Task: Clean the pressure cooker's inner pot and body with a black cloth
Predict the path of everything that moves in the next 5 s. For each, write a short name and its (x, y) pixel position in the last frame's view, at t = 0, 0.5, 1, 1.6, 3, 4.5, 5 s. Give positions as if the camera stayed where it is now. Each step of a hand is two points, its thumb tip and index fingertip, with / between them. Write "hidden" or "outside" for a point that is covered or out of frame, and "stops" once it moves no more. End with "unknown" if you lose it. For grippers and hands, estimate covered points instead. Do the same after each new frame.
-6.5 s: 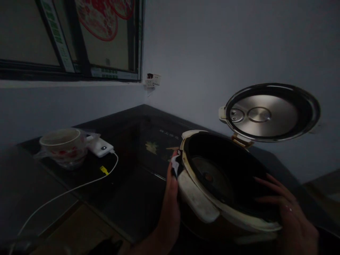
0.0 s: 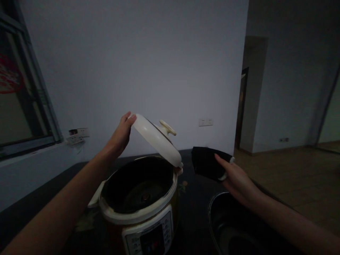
white and brown hinged cooker lid: hidden hidden (142, 163) (139, 171) (137, 174) hidden hidden
black cloth: (209, 162) (181, 148) (168, 152) (167, 157) (158, 179) (168, 154) (166, 157)
right hand: (212, 154)/(208, 153) (181, 143)/(178, 146) (163, 150)/(160, 151) (164, 152)/(161, 149) (157, 205)/(150, 177) (163, 147)/(160, 156) (162, 152)/(158, 151)

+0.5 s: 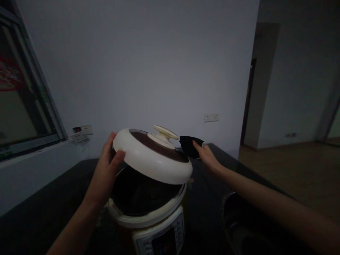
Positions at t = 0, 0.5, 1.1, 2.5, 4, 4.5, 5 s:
white and brown hinged cooker lid: hidden (149, 162) (147, 171) (145, 174) hidden hidden (148, 171)
black cloth: (190, 146) (177, 150) (176, 156) (170, 180) (176, 151) (174, 155) hidden
right hand: (191, 140)/(187, 143) (173, 148)/(168, 149) (172, 151)/(168, 146) (169, 209)/(161, 179) (170, 145)/(167, 154) (170, 151)/(165, 149) (167, 143)/(161, 147)

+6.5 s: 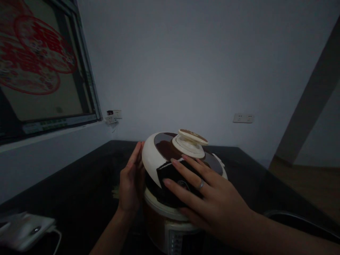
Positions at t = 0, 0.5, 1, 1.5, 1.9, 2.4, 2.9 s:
white and brown hinged cooker lid: (181, 163) (184, 173) (181, 164) (185, 173) (185, 169) (187, 173) (186, 169)
black cloth: (178, 182) (143, 153) (163, 179) (143, 156) (159, 138) (156, 149) (164, 132)
left hand: (137, 158)/(142, 144) (121, 155)/(137, 142) (118, 156)/(135, 143) (119, 155)/(134, 142) (121, 156)/(134, 144) (119, 156)/(132, 144) (122, 157)/(132, 143)
right hand: (181, 199)/(163, 180) (137, 153)/(136, 153) (168, 191)/(149, 171) (138, 158)/(134, 154) (151, 137)/(147, 143) (156, 153)/(136, 158) (166, 138)/(153, 135)

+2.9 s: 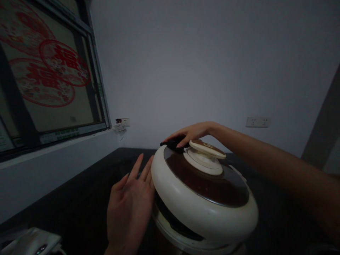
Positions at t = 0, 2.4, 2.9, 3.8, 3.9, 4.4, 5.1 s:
white and brown hinged cooker lid: (203, 188) hidden (194, 185) (199, 185) (198, 186) (195, 188) (195, 188)
black cloth: (175, 142) (204, 144) (188, 142) (222, 164) (222, 166) (218, 185) (195, 176)
right hand: (177, 149)/(163, 145) (204, 148)/(197, 141) (189, 150)/(186, 149) (225, 170)/(209, 153) (225, 175)/(208, 155) (222, 200)/(207, 167) (196, 187)/(187, 163)

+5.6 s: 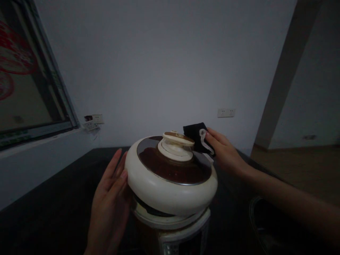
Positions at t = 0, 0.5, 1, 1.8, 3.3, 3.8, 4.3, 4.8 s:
white and brown hinged cooker lid: (172, 172) (172, 173) (172, 173) (172, 173) (173, 164) (188, 144) (217, 122) (231, 120)
black cloth: (198, 137) (165, 137) (171, 139) (173, 138) (195, 139) (233, 154) (249, 149) (265, 145)
left hand: (130, 166)/(120, 152) (131, 167)/(121, 152) (131, 167)/(120, 151) (124, 169)/(120, 153) (125, 160)/(124, 146) (151, 126)/(149, 113) (196, 97)/(193, 79) (214, 96)/(216, 76)
right hand: (200, 134)/(191, 131) (160, 143)/(155, 135) (166, 145)/(163, 132) (166, 145)/(162, 131) (189, 145)/(183, 132) (230, 153)/(212, 137) (232, 155)/(236, 121) (250, 145)/(259, 111)

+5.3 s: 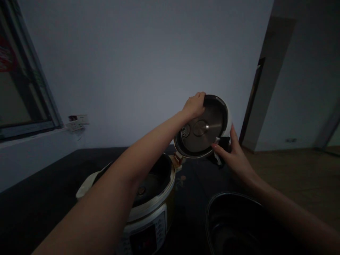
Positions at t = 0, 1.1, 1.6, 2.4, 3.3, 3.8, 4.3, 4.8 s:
black cloth: (222, 149) outside outside outside outside outside stops
dark inner pot: (244, 227) (244, 227) (244, 227) (244, 227) (244, 227) (244, 227) outside outside
left hand: (200, 107)/(204, 95) (190, 133)/(207, 122) outside outside outside (205, 228)/(204, 209) (213, 230)/(209, 208) (218, 245)/(206, 205)
right hand: (211, 142)/(231, 120) (241, 238)/(228, 181) outside/(188, 233) outside outside outside outside outside

